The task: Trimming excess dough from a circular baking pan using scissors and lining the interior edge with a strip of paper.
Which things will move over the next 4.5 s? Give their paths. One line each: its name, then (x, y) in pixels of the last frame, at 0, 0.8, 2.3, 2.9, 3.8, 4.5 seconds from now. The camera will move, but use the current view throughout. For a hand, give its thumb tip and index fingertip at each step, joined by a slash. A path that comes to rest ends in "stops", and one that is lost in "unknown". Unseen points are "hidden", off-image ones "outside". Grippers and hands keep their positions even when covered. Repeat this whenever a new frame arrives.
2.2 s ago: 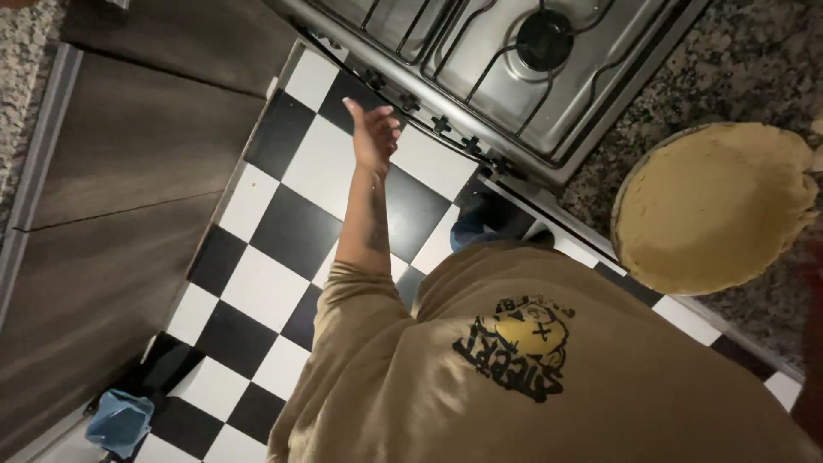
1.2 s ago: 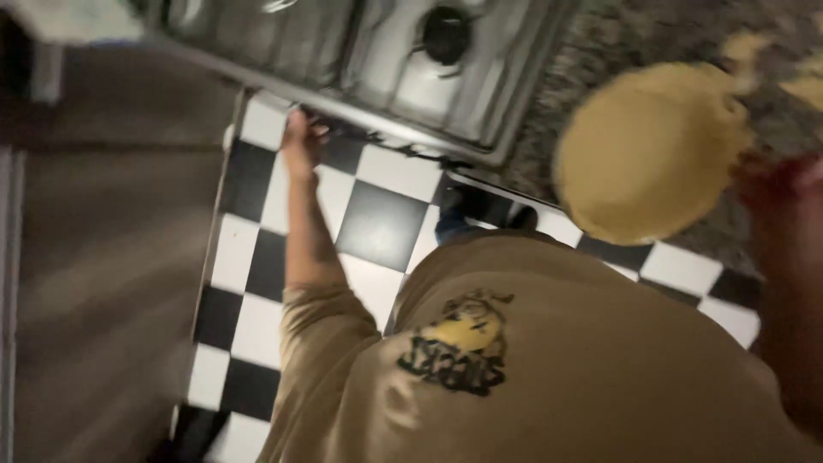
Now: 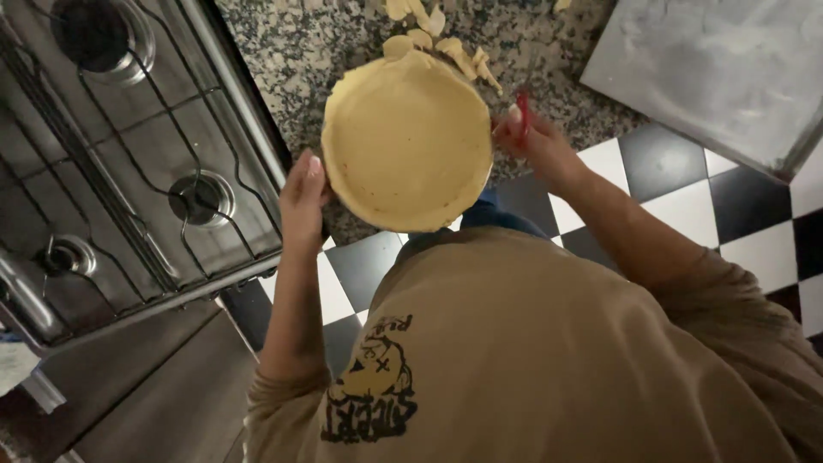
red-handled scissors: (523, 105) (467, 93) (458, 71) (454, 70) (456, 73) (445, 64)
left hand: (316, 165)/(313, 153) (336, 165)/(316, 148) (380, 73)/(383, 25) (376, 79)/(376, 67) (375, 75)/(377, 54) (388, 68)/(395, 52)
right hand: (509, 117)/(501, 133) (475, 134)/(507, 83) (484, 95)/(489, 68) (470, 112)/(488, 67) (474, 112)/(487, 64) (460, 102)/(458, 53)

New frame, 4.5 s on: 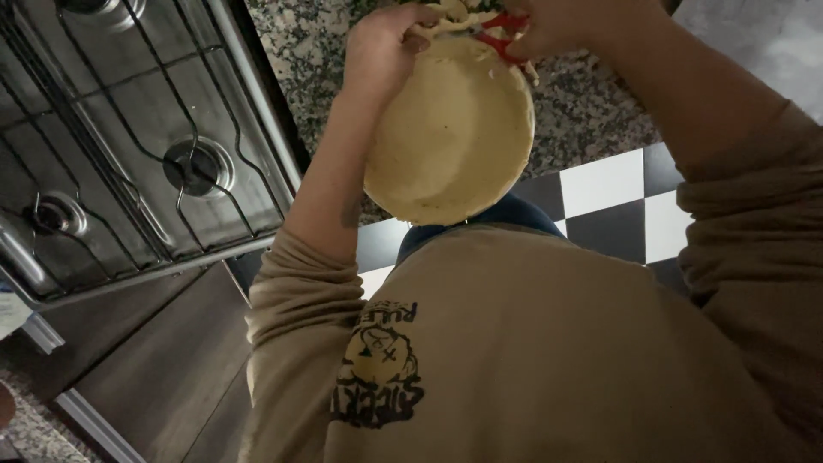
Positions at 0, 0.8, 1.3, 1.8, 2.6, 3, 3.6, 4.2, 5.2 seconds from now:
round baking pan lined with dough: (446, 131) (445, 131) (443, 131) (448, 133) (448, 133) (456, 143) (400, 178) stops
red-handled scissors: (489, 31) (472, 27) (449, 27) (546, 16) (617, 59) stops
bunch of dough trimmings: (460, 9) (460, 9) (460, 9) (460, 9) (507, 33) (476, 41) (464, 28) (463, 7) outside
left hand: (423, 34)/(432, 15) (400, 50)/(400, 29) (406, 44)/(403, 24) (431, 53)/(433, 19) (469, 61)/(482, 46) (408, 70)/(397, 40) (402, 112)/(375, 67) (432, 46)/(435, 28) outside
right hand: (499, 74)/(501, 15) (490, 72)/(485, 9) (479, 47)/(487, 22) (553, 37)/(573, 16) (519, 84)/(519, 62) (502, 75)/(505, 52) (491, 96)/(498, 45) (485, 51)/(487, 35) outside

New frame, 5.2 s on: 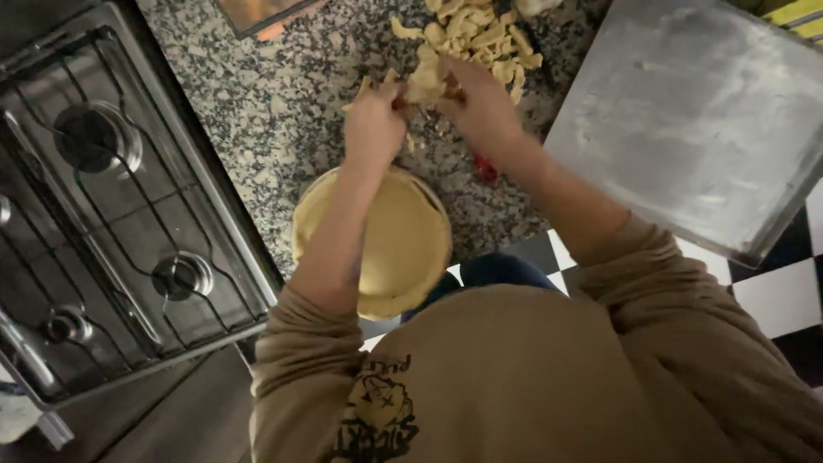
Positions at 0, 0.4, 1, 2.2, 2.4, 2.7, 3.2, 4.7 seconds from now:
bunch of dough trimmings: (419, 82) (419, 53) stops
black-handled knife: hidden hidden (482, 44) outside outside outside stops
left hand: (396, 110)/(398, 99) (382, 147)/(340, 89) (390, 117)/(373, 90) (411, 85)/(417, 83) (412, 77)/(415, 66) (393, 83)/(394, 69) (368, 68)/(366, 56) (394, 130)/(394, 117)
right hand: (443, 97)/(443, 61) (491, 66)/(480, 65) (494, 85)/(493, 54) (681, 26)/(704, 1) (610, 35)/(625, 9) (571, 63)/(572, 42) (505, 65)/(497, 48) outside

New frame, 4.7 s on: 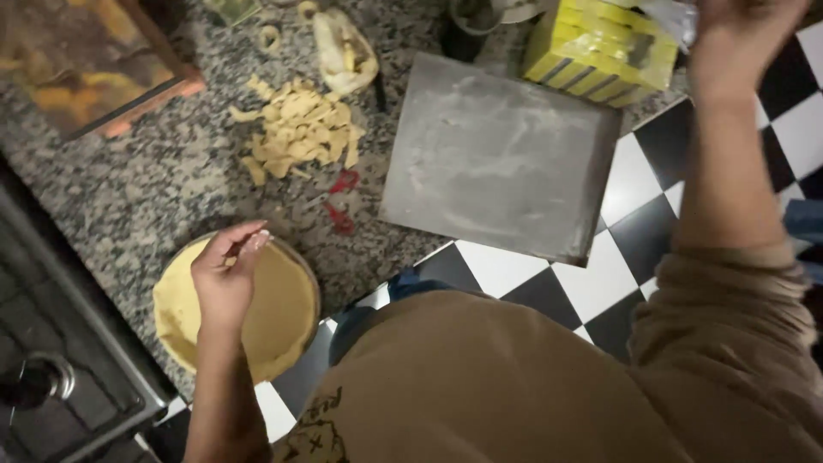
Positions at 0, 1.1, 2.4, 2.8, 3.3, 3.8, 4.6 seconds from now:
white paper strip: hidden (211, 245) (208, 245) (165, 239) (169, 249) (169, 251) (178, 241)
left hand: (260, 238)/(257, 226) (199, 253)/(200, 249) (208, 255)/(213, 232) (235, 241)/(243, 235) (229, 247)/(230, 242) (226, 248)/(232, 239) (232, 268)/(235, 253)
right hand: (701, 5)/outside (270, 229)/(271, 222) (273, 244)/(275, 238) (277, 243)/(281, 239) (269, 248)/(277, 242) (274, 243)/(282, 242) (248, 243)/(252, 239)

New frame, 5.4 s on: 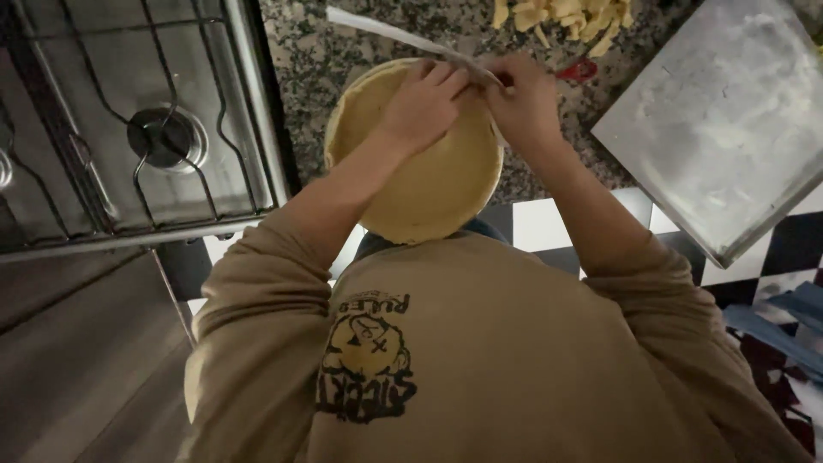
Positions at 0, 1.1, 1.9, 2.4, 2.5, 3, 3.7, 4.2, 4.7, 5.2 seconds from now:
white paper strip: (411, 41) (465, 53) (416, 18) (382, 39) (382, 40) (308, 43) (326, 53) stops
left hand: (453, 105)/(473, 83) (458, 110)/(473, 98) (459, 64)/(484, 57) (452, 70)/(466, 66) (451, 72)/(471, 56) (397, 12)/(393, 27) (431, 58)/(448, 46) (429, 65)/(439, 59) (444, 61)/(450, 58) (431, 81)/(434, 74)
right hand: (490, 77)/(490, 70) (502, 106)/(501, 94) (501, 102)/(505, 102) (501, 101)/(503, 104) (500, 102)/(503, 101) (487, 102)/(493, 78) (462, 89)/(477, 87) (465, 85)/(474, 75) (458, 84)/(476, 78) (476, 97)/(464, 82)

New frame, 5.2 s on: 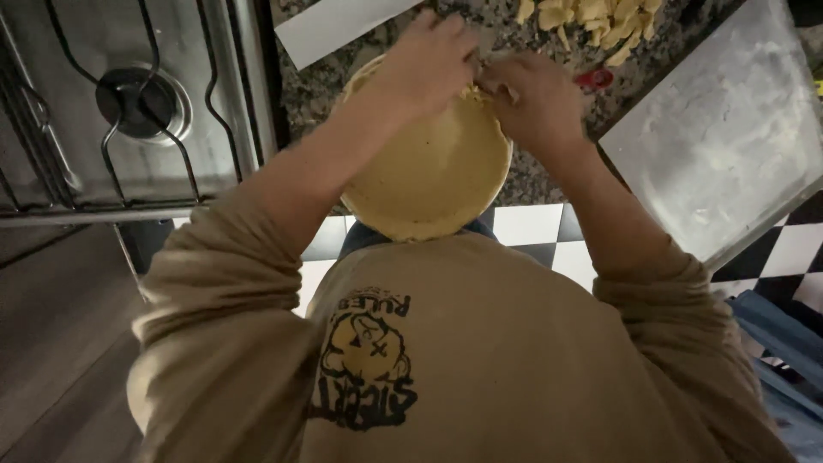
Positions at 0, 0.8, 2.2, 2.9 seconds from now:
left hand: (449, 66)/(453, 58) (430, 87)/(451, 68) (432, 88)/(436, 75) (436, 101)/(453, 70)
right hand: (498, 91)/(487, 73) (496, 120)/(489, 93) (477, 108)/(470, 81) (505, 106)/(488, 76)

